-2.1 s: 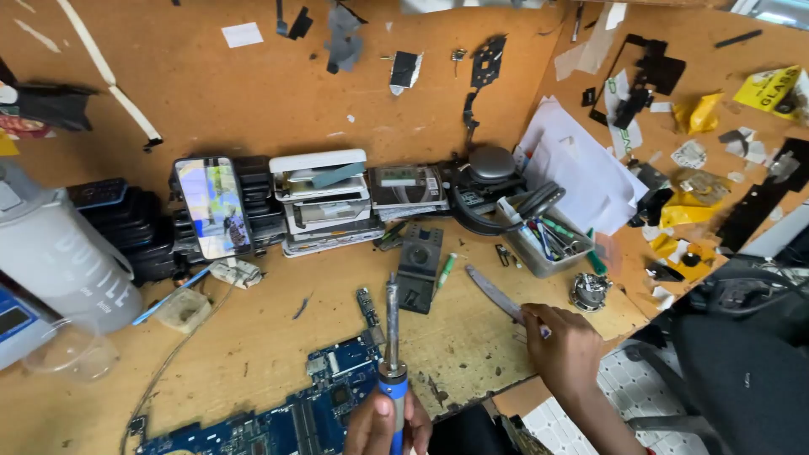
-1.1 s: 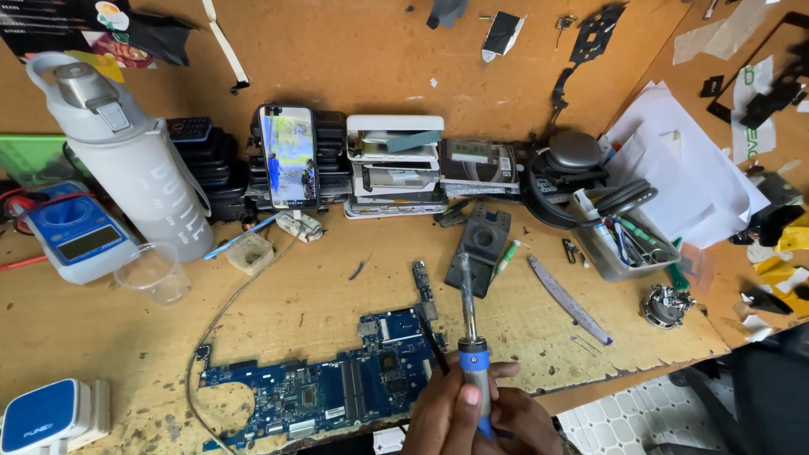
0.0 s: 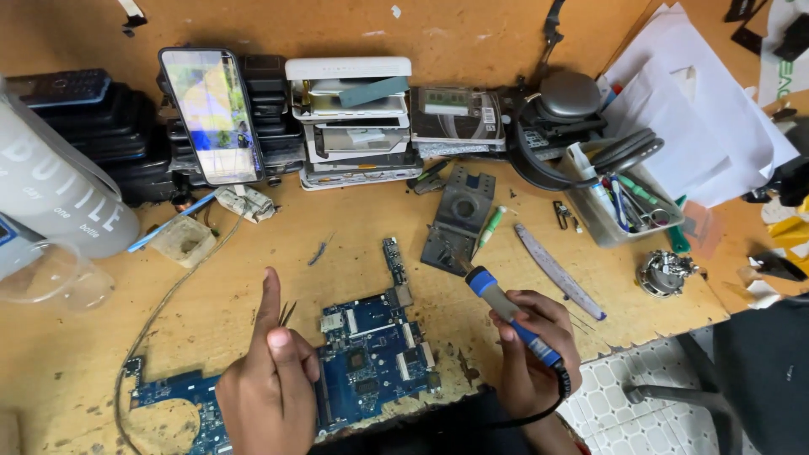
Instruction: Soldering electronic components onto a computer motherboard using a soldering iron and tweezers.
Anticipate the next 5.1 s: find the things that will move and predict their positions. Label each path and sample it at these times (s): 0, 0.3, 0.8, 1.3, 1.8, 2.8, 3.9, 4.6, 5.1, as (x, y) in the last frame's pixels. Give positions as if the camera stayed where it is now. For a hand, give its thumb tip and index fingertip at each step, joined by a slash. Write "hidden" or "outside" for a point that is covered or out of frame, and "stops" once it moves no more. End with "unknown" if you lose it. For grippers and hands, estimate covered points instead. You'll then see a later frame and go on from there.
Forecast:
blue and grey soldering iron: (490, 292) (486, 290) (481, 290) (484, 290) (483, 290) (479, 296) (468, 330) stops
black tweezers: (281, 326) (264, 312) (284, 280) (306, 312) (318, 324) (332, 331) stops
left hand: (283, 330)/(271, 273) (275, 322)/(270, 287) (286, 315)/(278, 272) (291, 314)/(312, 310) (338, 321)/(345, 307) (350, 329)/(360, 318) stops

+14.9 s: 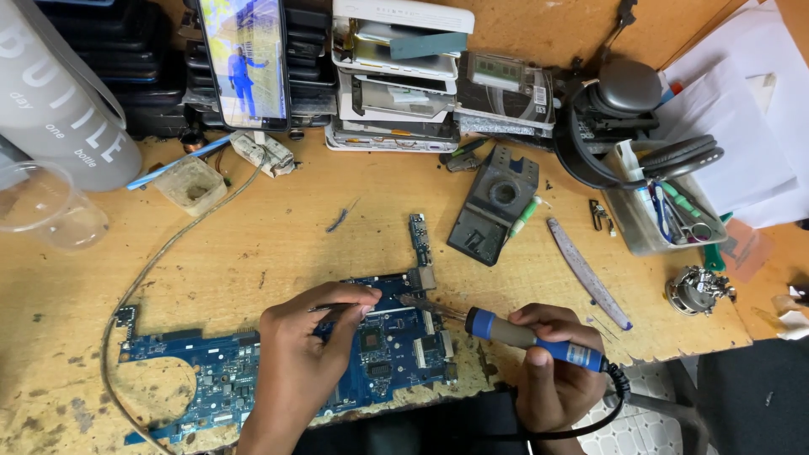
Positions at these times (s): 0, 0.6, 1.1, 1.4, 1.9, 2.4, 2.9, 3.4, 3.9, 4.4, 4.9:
blue and grey soldering iron: (492, 326) (489, 324) (489, 324) (494, 325) (488, 325) (491, 326) (511, 317) (506, 321) (499, 324) (516, 304) (503, 315)
right hand: (539, 349)/(543, 335) (537, 346)/(542, 334) (536, 346)/(540, 333) (543, 348)/(549, 335) (536, 346)/(540, 333) (539, 350)/(543, 336) (559, 341)/(577, 331) (534, 336)/(540, 330) (532, 330)/(532, 327) (535, 337)/(558, 326) (528, 345)/(563, 339)

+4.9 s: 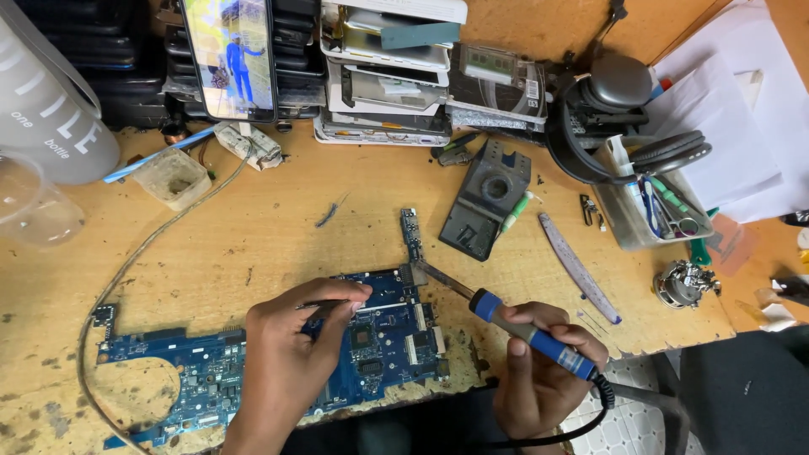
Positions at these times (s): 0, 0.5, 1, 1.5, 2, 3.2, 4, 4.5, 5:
blue and grey soldering iron: (496, 311) (496, 318) (518, 292) (487, 324) (486, 327) (486, 322) (499, 318) (495, 318) (494, 325)
right hand: (521, 341)/(556, 334) (518, 351)/(564, 342) (548, 327)/(583, 326) (503, 334)/(520, 331) (500, 336)/(516, 331) (506, 333)/(518, 324) (523, 335)/(535, 330) (510, 337)/(529, 336) (510, 351)/(530, 350)

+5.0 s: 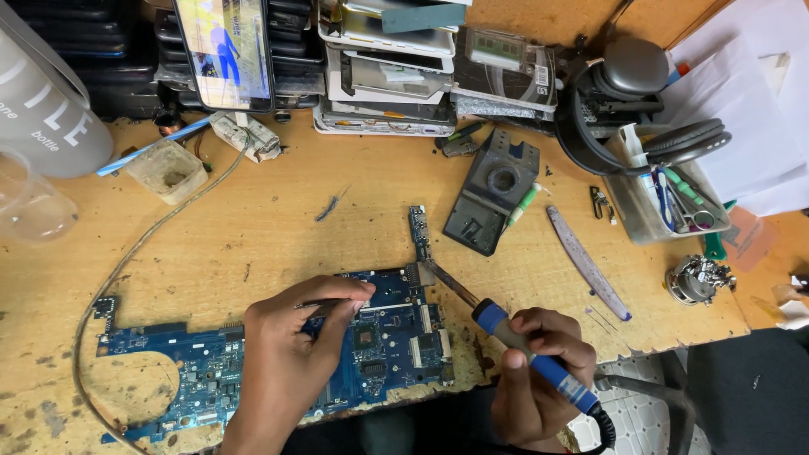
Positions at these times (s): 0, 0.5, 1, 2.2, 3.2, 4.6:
blue and grey soldering iron: (499, 324) (508, 331) (504, 324) (487, 338) (473, 356) (479, 349)
right hand: (516, 351)/(537, 350) (528, 361)/(553, 368) (520, 346)/(551, 348) (508, 358)/(532, 347) (485, 392)/(503, 382) (492, 382)/(524, 364)

